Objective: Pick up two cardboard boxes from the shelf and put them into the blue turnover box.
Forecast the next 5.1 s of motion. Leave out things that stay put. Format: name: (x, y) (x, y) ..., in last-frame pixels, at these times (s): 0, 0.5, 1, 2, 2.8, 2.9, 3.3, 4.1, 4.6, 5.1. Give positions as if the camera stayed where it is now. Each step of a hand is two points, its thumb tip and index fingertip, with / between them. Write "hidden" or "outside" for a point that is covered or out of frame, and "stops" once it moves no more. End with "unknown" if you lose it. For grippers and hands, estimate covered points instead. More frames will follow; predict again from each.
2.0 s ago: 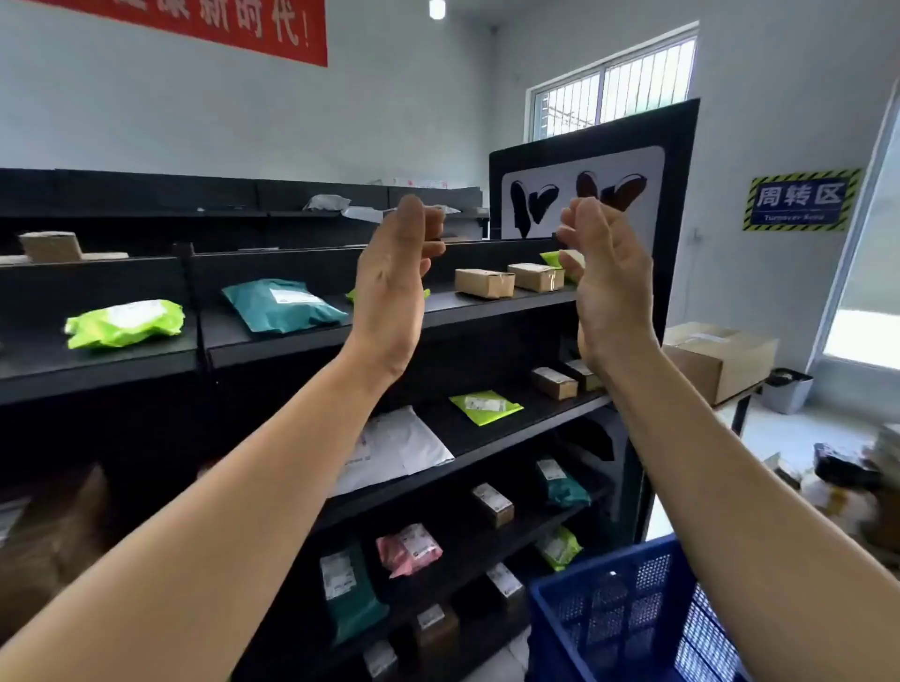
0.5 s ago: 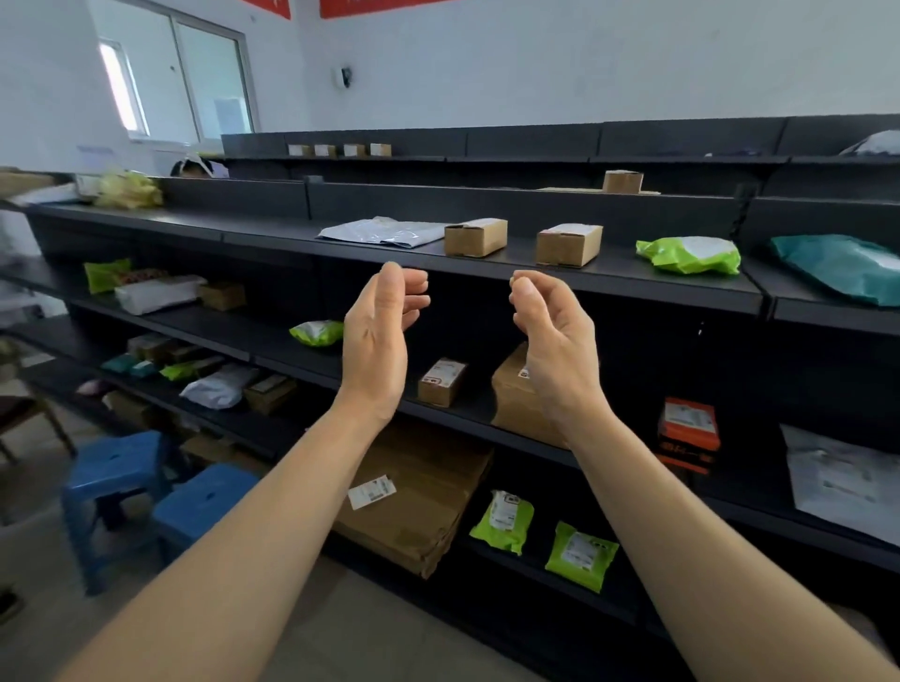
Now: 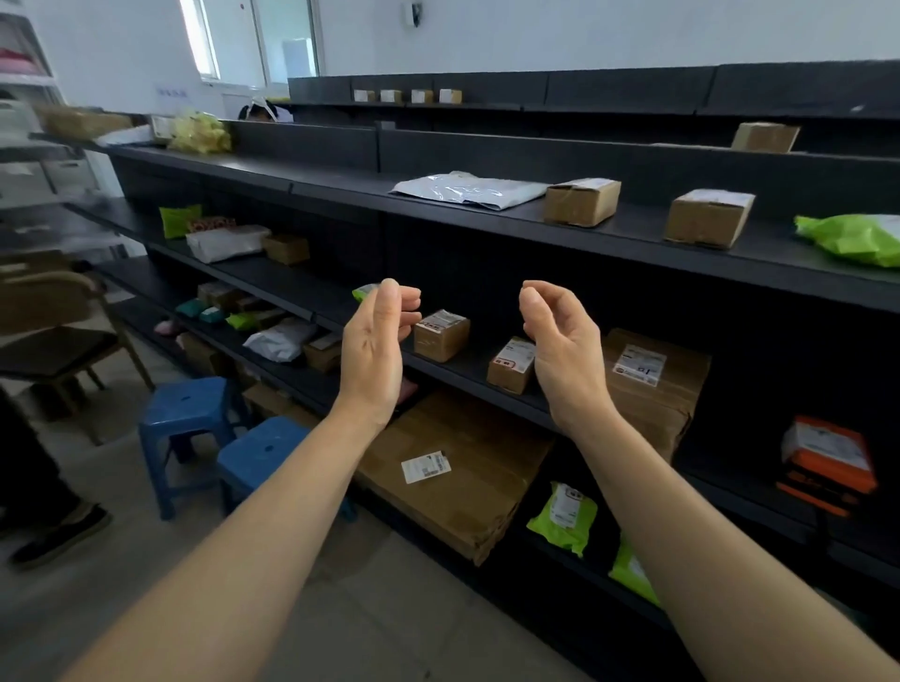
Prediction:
small cardboard box with scribbled label: (442, 335) (442, 335) (442, 335) (452, 333) (494, 302) (507, 298) (598, 333) outside hidden hidden
small narrow cardboard box: (512, 364) (512, 364) (512, 364) (493, 353) (535, 323) (548, 322) (660, 383) outside hidden hidden
left hand: (383, 286)/(423, 293) (415, 251)/(434, 262) (419, 266)/(427, 275) (457, 324)/(457, 330) (495, 294)/(501, 294) (506, 292)/(514, 289) (596, 322)/(612, 313) outside unknown
right hand: (524, 292)/(520, 279) (498, 268)/(500, 263) (506, 283)/(519, 285) (498, 349)/(510, 355) (546, 321)/(566, 326) (562, 321)/(581, 325) (678, 383)/(703, 387) unknown

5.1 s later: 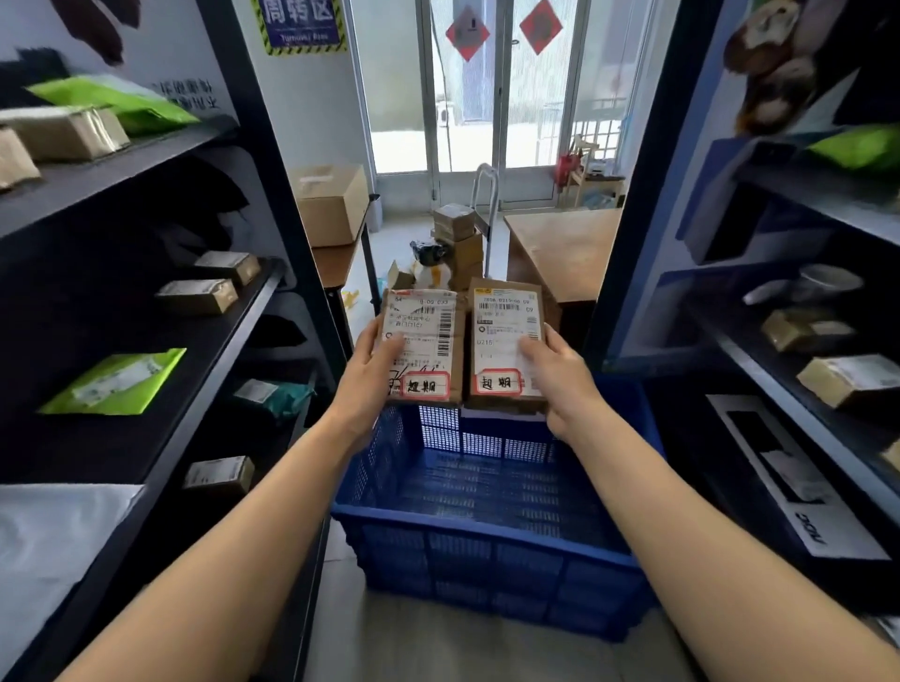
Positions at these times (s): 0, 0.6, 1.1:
small cardboard box with scribbled label: (422, 346) (421, 297) (411, 306)
small narrow cardboard box: (505, 345) (478, 301) (455, 320)
left hand: (401, 335)/(394, 314) (406, 289)/(400, 283) (402, 297)/(398, 295)
right hand: (519, 338)/(527, 323) (482, 302)/(483, 304) (456, 320)/(462, 325)

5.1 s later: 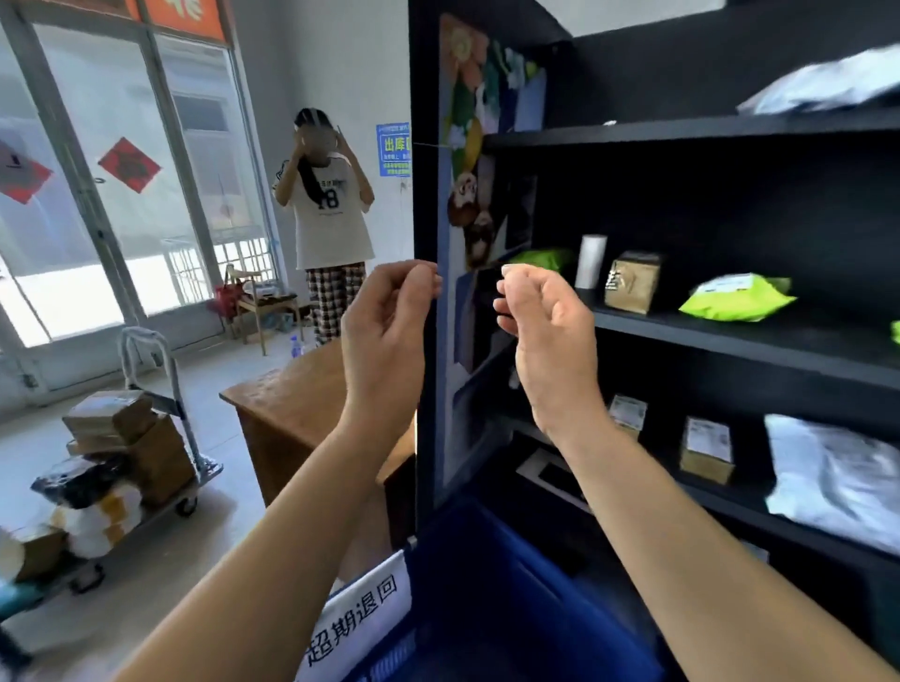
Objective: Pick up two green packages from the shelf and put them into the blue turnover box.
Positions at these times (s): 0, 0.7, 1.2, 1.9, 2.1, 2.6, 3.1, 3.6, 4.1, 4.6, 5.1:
green mailer package: hidden outside outside outside outside outside outside outside (644, 465) (428, 565) (352, 519)
green mailer package: hidden outside outside outside outside outside outside outside (655, 397) (473, 452) (402, 441)
left hand: (422, 272)/(441, 269) outside outside outside outside outside outside (852, 319)/(879, 338) (579, 469)/(593, 493) (359, 595)/(377, 617) (294, 534)/(313, 548)
right hand: (509, 269)/(496, 270) outside outside outside outside outside outside outside (730, 366)/(743, 374) (534, 415)/(533, 416) (441, 406)/(437, 403)

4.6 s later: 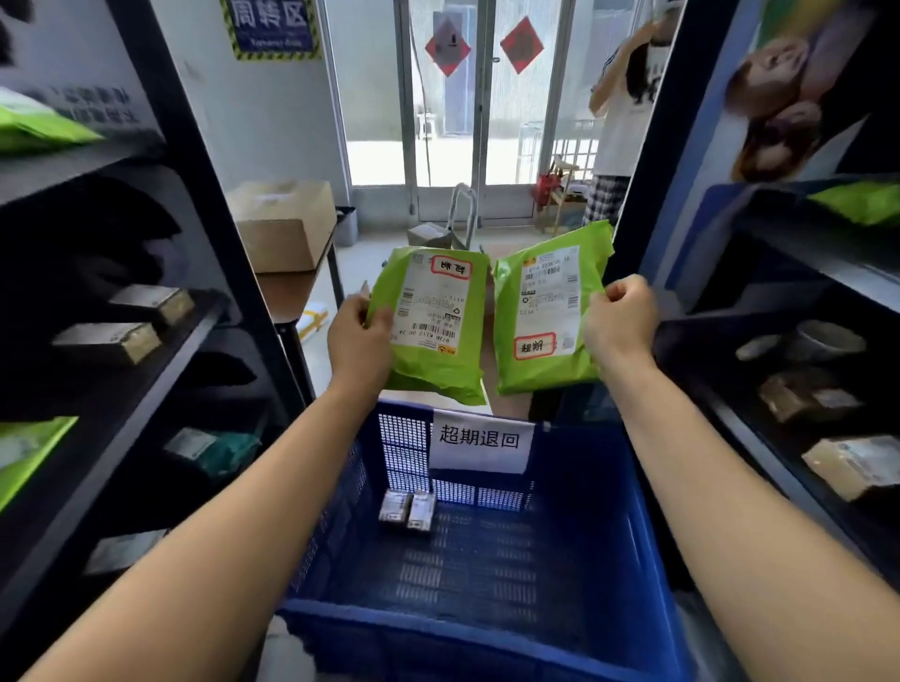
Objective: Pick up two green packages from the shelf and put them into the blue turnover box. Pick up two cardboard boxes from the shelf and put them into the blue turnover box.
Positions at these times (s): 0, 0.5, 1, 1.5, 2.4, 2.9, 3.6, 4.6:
green mailer package: (432, 321) (447, 310) (454, 379) (451, 481) (455, 531) (453, 536) (455, 519) hidden
green mailer package: (548, 312) (532, 302) (519, 379) (512, 489) (499, 536) (500, 539) (498, 531) hidden
left hand: (384, 301)/(384, 314) (411, 294)/(411, 303) (434, 363)/(432, 369) (435, 465)/(433, 470) (449, 509)/(442, 506) (456, 538)/(452, 541) (458, 528)/(456, 528) (392, 193)/(401, 196)
right hand: (606, 297)/(601, 296) (570, 283)/(567, 278) (543, 361)/(539, 357) (529, 470)/(524, 468) (510, 529)/(512, 529) (499, 545)/(499, 547) (487, 541)/(485, 543) (424, 193)/(420, 195)

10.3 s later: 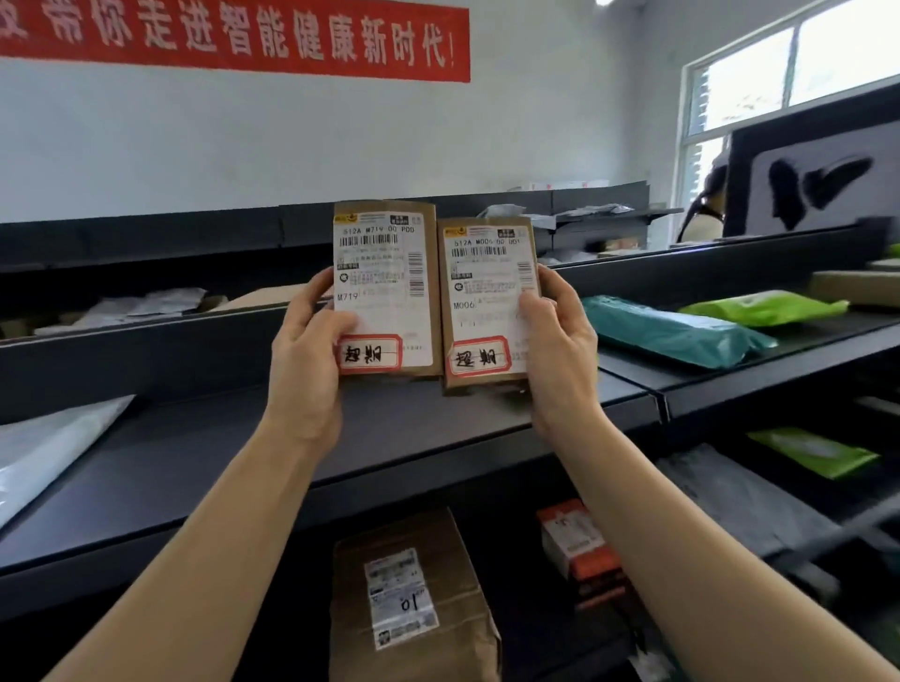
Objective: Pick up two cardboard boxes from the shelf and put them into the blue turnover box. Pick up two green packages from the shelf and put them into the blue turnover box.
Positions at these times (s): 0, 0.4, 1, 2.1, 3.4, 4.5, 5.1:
taped cardboard box with white label: (385, 290) (666, 245) outside outside outside outside outside
taped cardboard box with white label: (488, 300) (857, 259) hidden outside outside outside outside
left hand: (350, 312)/(338, 266) (621, 273)/(622, 224) outside outside outside outside outside
right hand: (525, 295)/(524, 268) (849, 266)/(845, 226) outside outside outside outside outside

